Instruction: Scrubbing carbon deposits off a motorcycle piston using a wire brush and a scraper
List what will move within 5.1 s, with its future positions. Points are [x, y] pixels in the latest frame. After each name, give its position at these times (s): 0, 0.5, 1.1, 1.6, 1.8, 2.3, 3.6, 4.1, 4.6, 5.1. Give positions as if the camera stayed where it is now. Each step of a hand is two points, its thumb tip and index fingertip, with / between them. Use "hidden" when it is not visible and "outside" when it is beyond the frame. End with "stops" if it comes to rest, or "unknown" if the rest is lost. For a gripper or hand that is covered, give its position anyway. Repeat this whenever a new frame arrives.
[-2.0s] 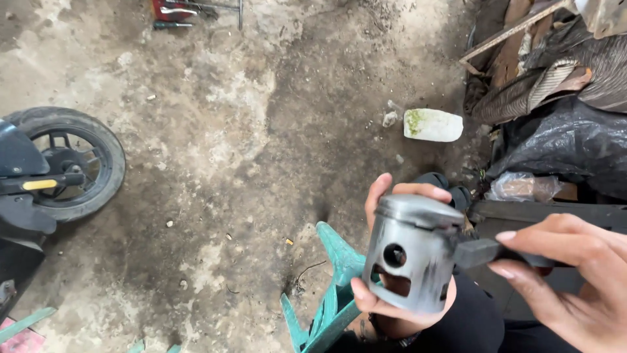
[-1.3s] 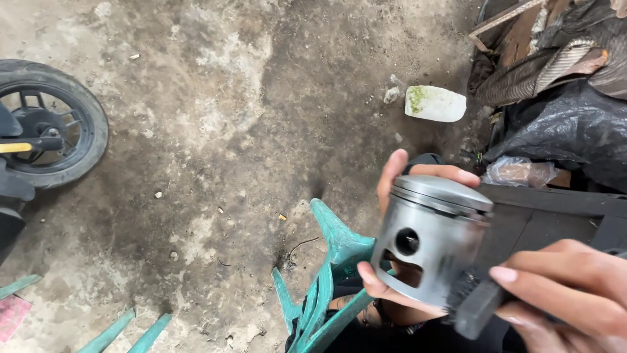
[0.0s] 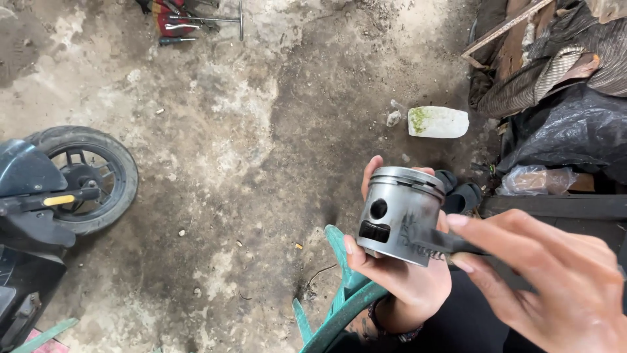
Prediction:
silver metal piston: [401, 215] [407, 220] [408, 228] [414, 225] [412, 228] [411, 226] [412, 224] [413, 227] stops
dark gray wire brush: [453, 242] [469, 212] [436, 288] [452, 258] [464, 237] [441, 272] [456, 247] [463, 240] [436, 278] [438, 280]
left hand: [345, 235]/[374, 163] [353, 243]/[380, 165] [351, 253]/[384, 167] [354, 246]/[392, 166] [353, 249]/[392, 169] [350, 247]/[392, 167] [350, 245]/[389, 170] [349, 243]/[393, 169] [344, 249]/[393, 169] [346, 250]/[394, 169]
right hand: [459, 254]/[460, 216] [476, 222]/[473, 204] [446, 283]/[445, 259] [459, 271]/[454, 242] [470, 252]/[470, 223] [455, 280]/[452, 250] [464, 259]/[463, 224] [471, 252]/[475, 221] [455, 288]/[448, 252] [450, 292]/[448, 255]

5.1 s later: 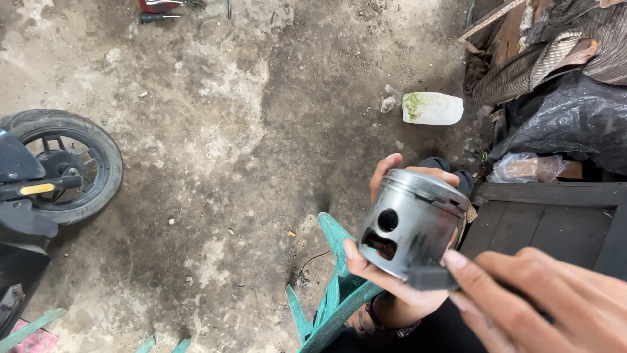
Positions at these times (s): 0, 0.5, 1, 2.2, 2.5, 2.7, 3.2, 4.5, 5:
silver metal piston: [413, 224] [420, 221] [422, 224] [422, 223] [418, 222] [419, 220] [414, 224] [425, 221] [434, 219]
dark gray wire brush: [443, 277] [459, 263] [477, 245] [480, 239] [457, 265] [449, 274] [444, 287] [456, 275] [453, 289]
left hand: [345, 246]/[396, 159] [349, 239]/[402, 158] [351, 242]/[405, 158] [352, 242]/[407, 159] [348, 240]/[403, 156] [349, 239]/[406, 158] [348, 245]/[402, 161] [353, 241]/[408, 158] [359, 239]/[417, 155]
right hand: [454, 290]/[454, 252] [467, 274]/[467, 243] [479, 260]/[484, 227] [480, 255]/[486, 224] [466, 274]/[466, 248] [462, 274]/[461, 250] [454, 283]/[455, 263] [464, 282]/[462, 260] [460, 283]/[462, 265]

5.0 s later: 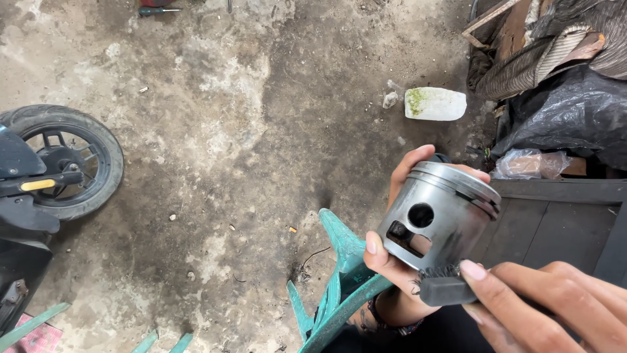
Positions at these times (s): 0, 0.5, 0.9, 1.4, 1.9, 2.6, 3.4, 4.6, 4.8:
silver metal piston: [440, 219] [450, 220] [427, 211] [437, 220] [432, 226] [438, 231] [433, 227] [474, 241] [459, 235]
dark gray wire brush: [458, 290] [477, 287] [475, 268] [482, 282] [469, 287] [494, 260] [477, 279] hidden hidden
left hand: [363, 238]/[423, 153] [378, 241]/[434, 149] [360, 233]/[406, 148] [366, 241]/[420, 155] [360, 250]/[415, 161] [361, 253]/[425, 164] [360, 247]/[418, 161] [391, 250]/[477, 165] [381, 250]/[456, 165]
right hand: [465, 284]/[468, 266] [488, 291]/[485, 259] [488, 272]/[484, 246] [489, 283]/[493, 256] [484, 290]/[480, 258] [505, 277]/[502, 238] [493, 290]/[483, 254] unknown

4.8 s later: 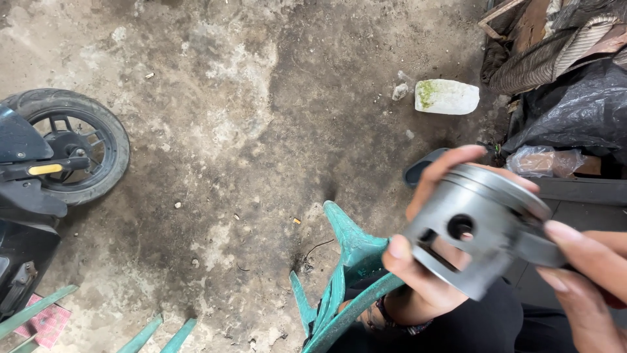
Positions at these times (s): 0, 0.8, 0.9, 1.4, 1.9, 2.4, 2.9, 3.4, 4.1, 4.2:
silver metal piston: [476, 229] [468, 215] [476, 215] outside outside outside outside outside outside outside
dark gray wire brush: hidden [506, 276] [513, 276] outside outside outside outside outside outside outside
left hand: [393, 242]/[475, 155] [381, 220]/[466, 143] [387, 212]/[482, 146] [609, 335]/outside outside outside outside outside outside outside

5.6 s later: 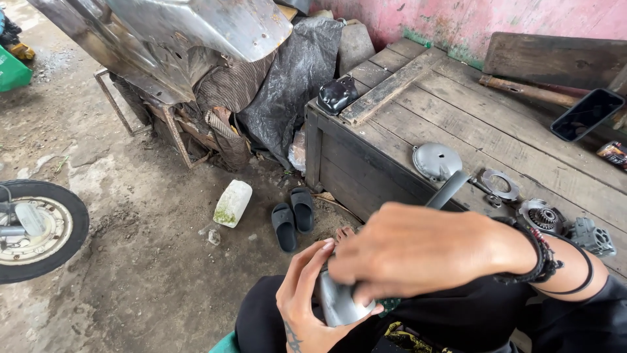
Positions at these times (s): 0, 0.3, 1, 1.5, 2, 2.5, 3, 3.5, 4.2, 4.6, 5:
silver metal piston: [343, 296] [333, 284] [339, 291] [343, 290] [339, 290] [341, 288] [339, 289] [338, 287] [344, 290] [338, 287] [335, 287]
dark gray wire brush: [441, 196] [434, 201] [440, 197] [446, 189] [440, 199] [450, 187] [445, 194] [455, 200] [459, 198] [457, 201] [467, 204]
left hand: [377, 305]/[330, 243] [371, 288]/[331, 241] [376, 294]/[333, 243] [380, 293]/[331, 242] [378, 293]/[332, 242] [379, 288]/[327, 240] [375, 289]/[319, 241] [379, 294]/[329, 243] [379, 289]/[334, 245] stops
right hand: [357, 305]/[364, 281] [362, 310]/[365, 287] [364, 308]/[363, 285] [357, 293]/[363, 268] [364, 310]/[367, 286] [347, 275]/[347, 256] [342, 282]/[350, 263] [360, 303]/[372, 277] [360, 299]/[367, 274] [365, 307]/[375, 280] [365, 307]/[376, 280]

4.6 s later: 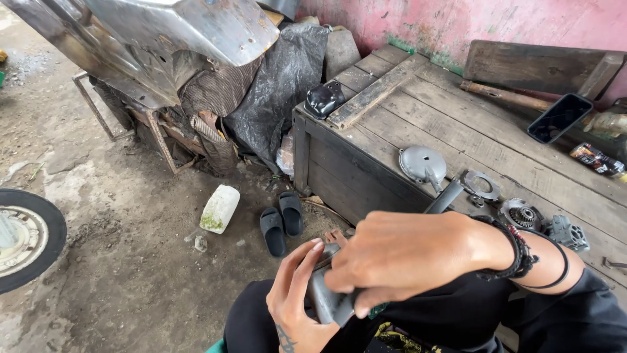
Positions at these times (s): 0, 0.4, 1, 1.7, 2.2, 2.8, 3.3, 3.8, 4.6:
silver metal piston: [327, 288] [324, 289] [322, 290] [325, 289] [322, 290] [322, 291] [317, 293] [321, 297] [316, 299]
dark gray wire brush: [442, 200] [451, 202] [338, 278] [342, 273] [338, 295] [333, 291] [342, 305] [341, 280] [347, 291]
left hand: [365, 288]/[321, 246] [363, 290]/[313, 244] [357, 296]/[307, 249] [362, 300]/[311, 249] [352, 297]/[315, 251] [349, 296]/[314, 253] [344, 305]/[309, 258] [354, 317]/[311, 261] [355, 317]/[304, 261]
right hand: [354, 308]/[364, 279] [355, 308]/[365, 280] [347, 290]/[364, 269] [349, 282]/[370, 263] [346, 301]/[366, 281] [338, 294]/[361, 277] [348, 304]/[367, 285] [349, 289]/[370, 267] [354, 296]/[375, 277]

